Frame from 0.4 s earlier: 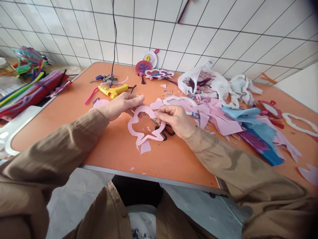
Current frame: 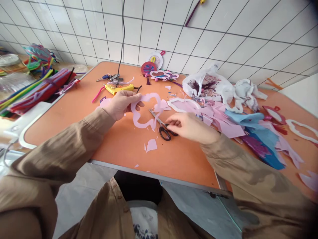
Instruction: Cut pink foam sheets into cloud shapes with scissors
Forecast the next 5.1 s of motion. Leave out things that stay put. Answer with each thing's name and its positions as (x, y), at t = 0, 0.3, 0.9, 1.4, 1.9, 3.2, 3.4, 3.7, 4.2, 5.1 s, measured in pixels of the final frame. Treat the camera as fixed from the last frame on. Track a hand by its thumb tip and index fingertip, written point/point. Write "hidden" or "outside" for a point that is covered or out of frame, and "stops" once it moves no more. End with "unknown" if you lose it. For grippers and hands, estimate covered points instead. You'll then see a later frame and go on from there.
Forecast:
pink foam cloud outline: (147, 111) (147, 106) (149, 95) (155, 99) (159, 103) (160, 102) (163, 97) (169, 98) (172, 96) (165, 99)
black-handled scissors: (161, 125) (164, 127) (166, 131) (173, 113) (165, 110) (169, 126) stops
left hand: (142, 95)/(142, 102) (140, 92)/(142, 97) (134, 83)/(136, 90) (142, 92)/(143, 97) (151, 99)/(152, 106) (154, 108)/(148, 110) (158, 111)/(153, 112) (161, 115)/(156, 116) (162, 116)/(158, 118) (163, 118)/(160, 119)
right hand: (166, 125)/(165, 126) (167, 127)/(162, 125) (179, 134)/(165, 127) (161, 121)/(165, 114) (154, 118)/(156, 112) (162, 134)/(171, 133) (163, 135)/(171, 134) (163, 134)/(171, 134) (163, 134)/(171, 134) (165, 131)/(168, 128)

